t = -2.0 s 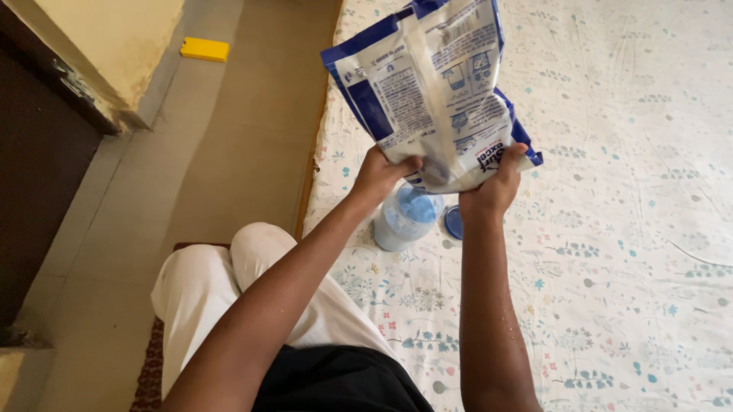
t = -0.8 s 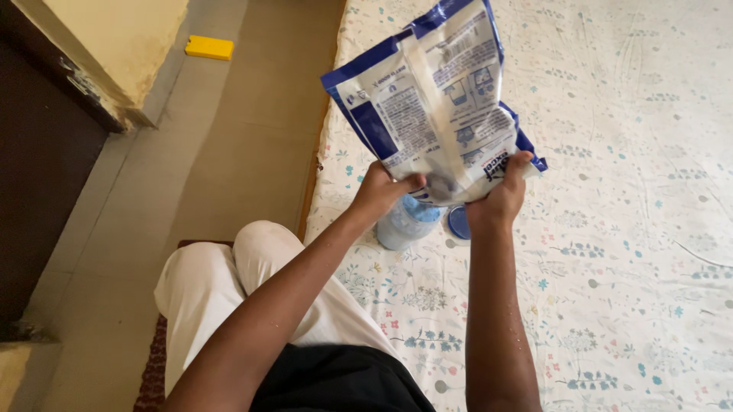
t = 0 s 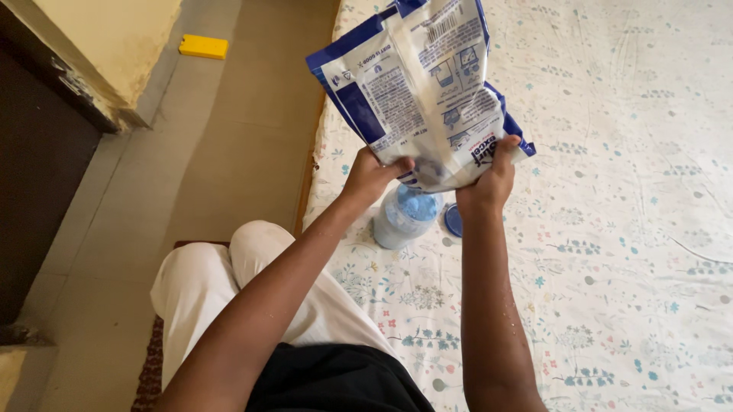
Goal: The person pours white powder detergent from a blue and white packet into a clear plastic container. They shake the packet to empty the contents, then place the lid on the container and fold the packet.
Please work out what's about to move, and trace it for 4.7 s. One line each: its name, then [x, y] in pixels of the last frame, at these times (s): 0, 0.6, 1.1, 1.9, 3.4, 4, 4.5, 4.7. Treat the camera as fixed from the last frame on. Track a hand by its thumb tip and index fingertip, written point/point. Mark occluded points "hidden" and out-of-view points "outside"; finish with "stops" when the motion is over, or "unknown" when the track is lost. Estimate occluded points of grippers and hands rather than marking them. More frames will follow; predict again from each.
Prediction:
blue and white detergent packet: [418, 97] [420, 98] [412, 104] [403, 126] [400, 149] [373, 136] [267, 127] [231, 140]
left hand: [415, 163]/[415, 156] [418, 154]/[416, 149] [410, 145]/[407, 145] [399, 144]/[398, 152] [398, 137]/[399, 149] [360, 113]/[365, 128] [245, 119]/[251, 129] [209, 127]/[216, 134]
right hand: [519, 140]/[486, 127] [513, 130]/[484, 124] [485, 126]/[465, 121] [461, 138]/[453, 142] [449, 143]/[440, 146] [416, 111]/[413, 117] [297, 94]/[294, 104] [258, 103]/[256, 117]

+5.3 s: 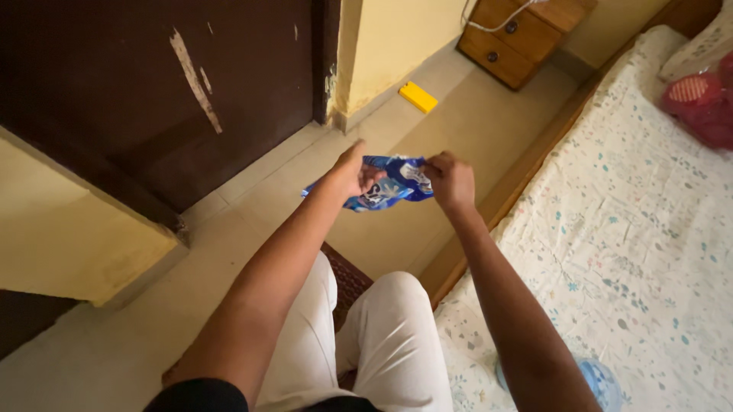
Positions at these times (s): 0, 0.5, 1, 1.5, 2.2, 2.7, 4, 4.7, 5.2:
blue and white detergent packet: [389, 183] [407, 166] [421, 158] [468, 188] [524, 286] [512, 286] [522, 317] [511, 320] [511, 320]
clear plastic container: [590, 383] [590, 383] [590, 383] [590, 383] [590, 383] [590, 383] [590, 383] [545, 368] [542, 367]
round blue lid: [565, 411] [565, 411] [565, 411] [565, 411] [565, 411] [575, 389] [557, 357] [558, 362] [552, 357]
left hand: [366, 147]/[381, 167] [360, 159]/[360, 164] [393, 191]/[372, 146] [427, 199]/[422, 183] [499, 279]/[493, 271] [487, 281]/[481, 268] [506, 328]/[492, 294] [554, 407]/[558, 330] [552, 399]/[557, 336]
right hand: [424, 167]/[427, 164] [442, 136]/[443, 137] [459, 115]/[464, 112] [530, 168]/[535, 162] outside/[620, 390] [562, 388]/[610, 376] [541, 374]/[565, 339] [550, 378]/[560, 344] [544, 373]/[557, 340]

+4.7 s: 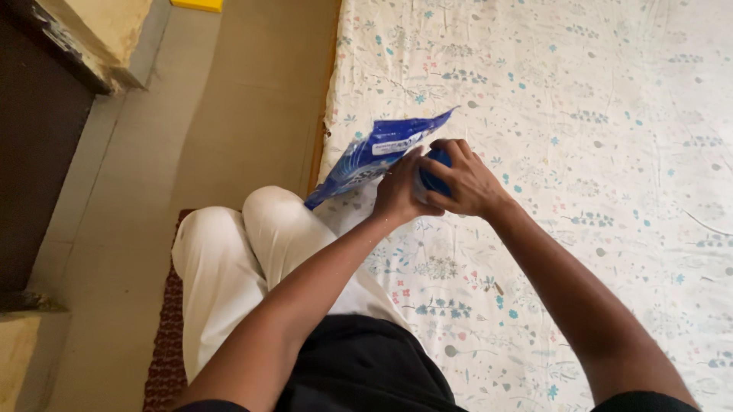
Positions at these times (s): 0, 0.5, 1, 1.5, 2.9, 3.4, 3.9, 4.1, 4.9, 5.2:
clear plastic container: [420, 188] [419, 191] [419, 192] [421, 196] [419, 193] [418, 191] [438, 207] [440, 208] [435, 221] [437, 210]
round blue lid: [436, 173] [432, 170] [438, 173] [439, 178] [437, 173] [435, 174] [463, 186] [471, 186] [447, 204] [460, 201]
left hand: [442, 213]/[418, 149] [439, 208]/[422, 153] [435, 216]/[429, 157] [430, 219]/[429, 157] [434, 214]/[431, 155] [431, 214]/[425, 157] [418, 218]/[408, 169] [420, 226]/[411, 169] [434, 237]/[440, 193] [432, 231]/[441, 174]
right hand: [424, 195]/[419, 161] [421, 193]/[418, 158] [418, 195]/[440, 143] [442, 206]/[414, 175] [427, 202]/[417, 155] [418, 195]/[426, 152] [437, 207]/[454, 158] [444, 204]/[465, 163] [431, 211]/[436, 182] [437, 183]/[477, 134]

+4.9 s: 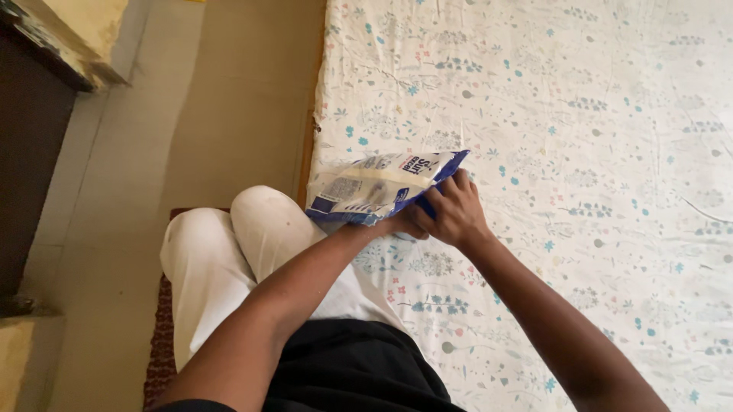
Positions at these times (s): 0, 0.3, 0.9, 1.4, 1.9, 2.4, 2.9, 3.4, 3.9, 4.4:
blue and white detergent packet: [381, 187] [381, 187] [233, 93] outside outside outside hidden hidden hidden outside
clear plastic container: [420, 220] [423, 208] [412, 236] hidden hidden hidden hidden hidden hidden hidden
left hand: [421, 234]/[427, 189] [420, 228]/[427, 170] [249, 143]/[173, 91] outside/[6, 49] outside outside unknown
right hand: [416, 210]/[420, 179] [418, 183]/[456, 131] outside outside outside outside unknown

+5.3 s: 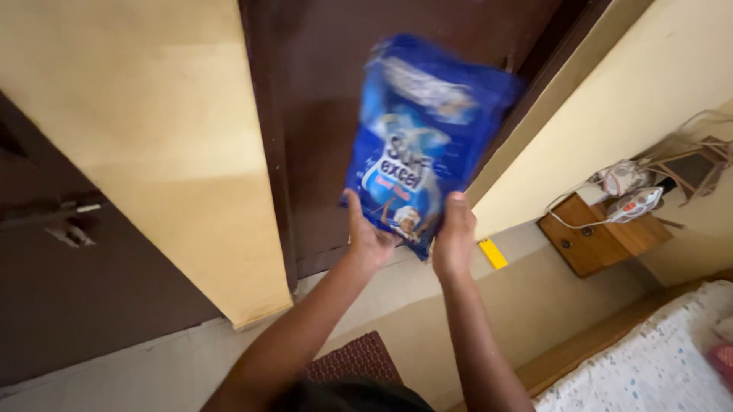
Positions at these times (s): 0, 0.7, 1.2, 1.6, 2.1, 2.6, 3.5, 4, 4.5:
blue and white detergent packet: [419, 143] [480, 143] [430, 132] [463, 144] [441, 155] [445, 155] [440, 200] [436, 160] [434, 157]
left hand: [353, 193]/[389, 190] [404, 195]/[408, 183] [372, 196]/[415, 186] [375, 159]/[399, 164] [399, 187]/[399, 181] [396, 197]/[400, 192] [378, 207]/[389, 177] [394, 192]/[387, 179] [398, 194]/[398, 182]
right hand: [458, 190]/[436, 196] [464, 194]/[460, 180] [443, 187]/[445, 188] [485, 190]/[475, 184] [448, 210]/[446, 195] [454, 202]/[451, 191] [461, 206]/[455, 198] [472, 199]/[449, 193] [457, 209]/[460, 188]

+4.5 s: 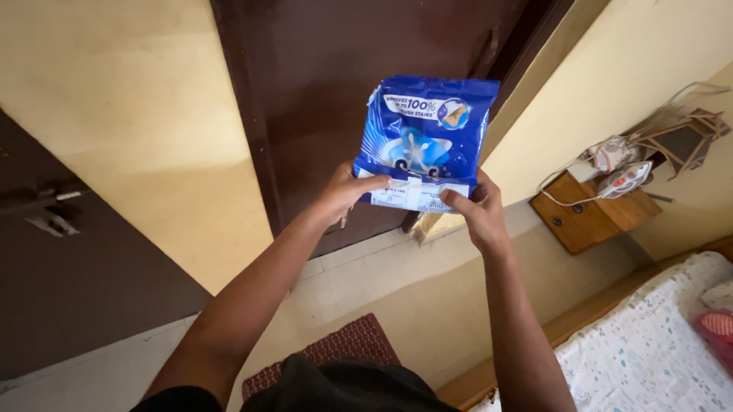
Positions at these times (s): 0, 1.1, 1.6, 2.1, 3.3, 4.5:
blue and white detergent packet: [424, 143] [426, 160] [427, 203] [408, 213] [436, 221] [530, 363]
left hand: [388, 181]/[389, 169] [373, 184]/[396, 171] [405, 192]/[412, 193] [381, 172]/[409, 180] [428, 194]/[420, 195] [543, 373]/[547, 376]
right hand: [447, 195]/[450, 173] [439, 192]/[430, 182] [473, 186]/[443, 169] [415, 196]/[417, 163] [436, 227]/[439, 207] outside

